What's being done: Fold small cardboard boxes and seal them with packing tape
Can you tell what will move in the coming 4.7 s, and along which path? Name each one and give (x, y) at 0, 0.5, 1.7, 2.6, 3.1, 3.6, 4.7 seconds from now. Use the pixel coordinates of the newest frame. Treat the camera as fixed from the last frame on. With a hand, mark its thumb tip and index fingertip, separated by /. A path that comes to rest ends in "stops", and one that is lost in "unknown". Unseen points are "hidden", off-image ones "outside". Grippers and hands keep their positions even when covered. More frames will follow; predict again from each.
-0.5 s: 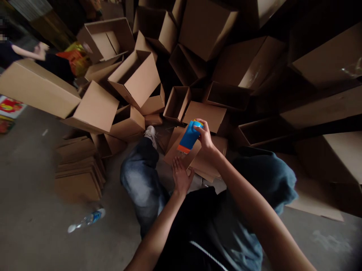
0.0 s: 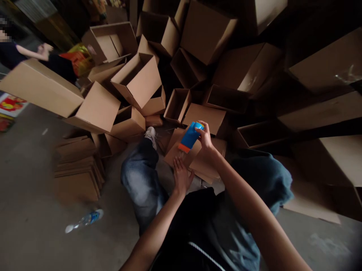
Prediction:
blue and orange tape dispenser: (191, 137) (192, 136) (191, 138) (195, 142) (193, 146) (193, 145) (254, 144)
small brown cardboard box: (183, 154) (183, 153) (183, 154) (188, 153) (187, 150) (188, 149) (190, 148)
left hand: (192, 169)/(179, 158) (193, 166)/(181, 155) (192, 166)/(183, 153) (179, 169)/(178, 141) (172, 137)/(174, 132) stops
right hand: (196, 128)/(198, 123) (195, 128)/(197, 123) (192, 130)/(195, 123) (202, 146)/(195, 130) (198, 152)/(197, 141) (192, 138)/(197, 140) (249, 139)/(256, 141)

